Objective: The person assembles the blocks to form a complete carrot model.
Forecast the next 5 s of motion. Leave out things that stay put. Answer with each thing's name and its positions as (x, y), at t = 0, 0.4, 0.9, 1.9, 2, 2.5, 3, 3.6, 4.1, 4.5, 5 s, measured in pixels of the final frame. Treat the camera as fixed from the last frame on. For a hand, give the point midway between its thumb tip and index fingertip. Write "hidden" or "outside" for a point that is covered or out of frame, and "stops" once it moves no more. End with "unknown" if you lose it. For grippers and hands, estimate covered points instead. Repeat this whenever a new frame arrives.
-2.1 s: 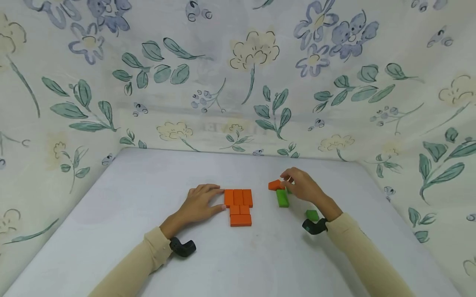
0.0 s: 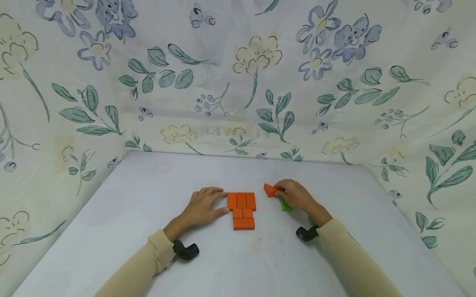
orange triangular block: (271, 191) (272, 187) (272, 189) (250, 224) (247, 227) (246, 230) stops
right hand: (270, 193) (272, 189) (273, 192) (251, 225) (249, 226) (247, 230) (246, 230) (246, 230) (274, 202) (281, 206) (282, 204)

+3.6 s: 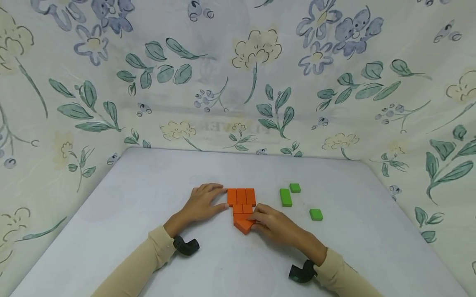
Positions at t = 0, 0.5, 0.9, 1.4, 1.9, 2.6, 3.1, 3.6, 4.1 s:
long green rectangular block: (286, 197) (286, 197) (286, 197) (285, 196) (283, 193) (255, 177) (240, 183) stops
right hand: (245, 226) (273, 198) (281, 202) (282, 200) (281, 197) (253, 179) (238, 183) stops

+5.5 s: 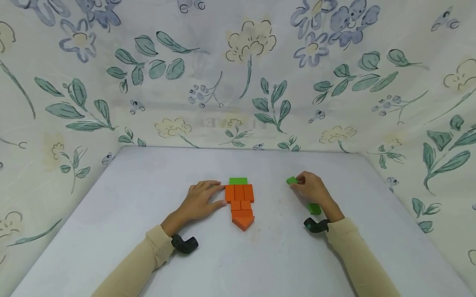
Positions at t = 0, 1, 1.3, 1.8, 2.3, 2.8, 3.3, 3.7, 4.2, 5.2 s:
small green square block: (292, 181) (257, 171) (250, 172) (247, 174) (247, 175) (247, 175) (244, 179) stops
small green square block: (315, 209) (315, 209) (315, 209) (315, 209) (315, 209) (315, 209) (315, 209) (315, 209) (315, 205) (309, 200)
right hand: (290, 182) (254, 173) (248, 174) (246, 175) (245, 177) (246, 177) (250, 174) (285, 187) (308, 206) (308, 202)

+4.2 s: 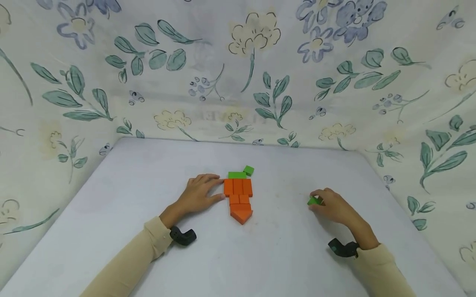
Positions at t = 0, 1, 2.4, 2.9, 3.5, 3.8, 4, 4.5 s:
small green square block: (314, 201) (308, 196) (253, 158) (233, 161) (227, 168) stops
right hand: (306, 202) (307, 198) (250, 161) (229, 162) (223, 169) stops

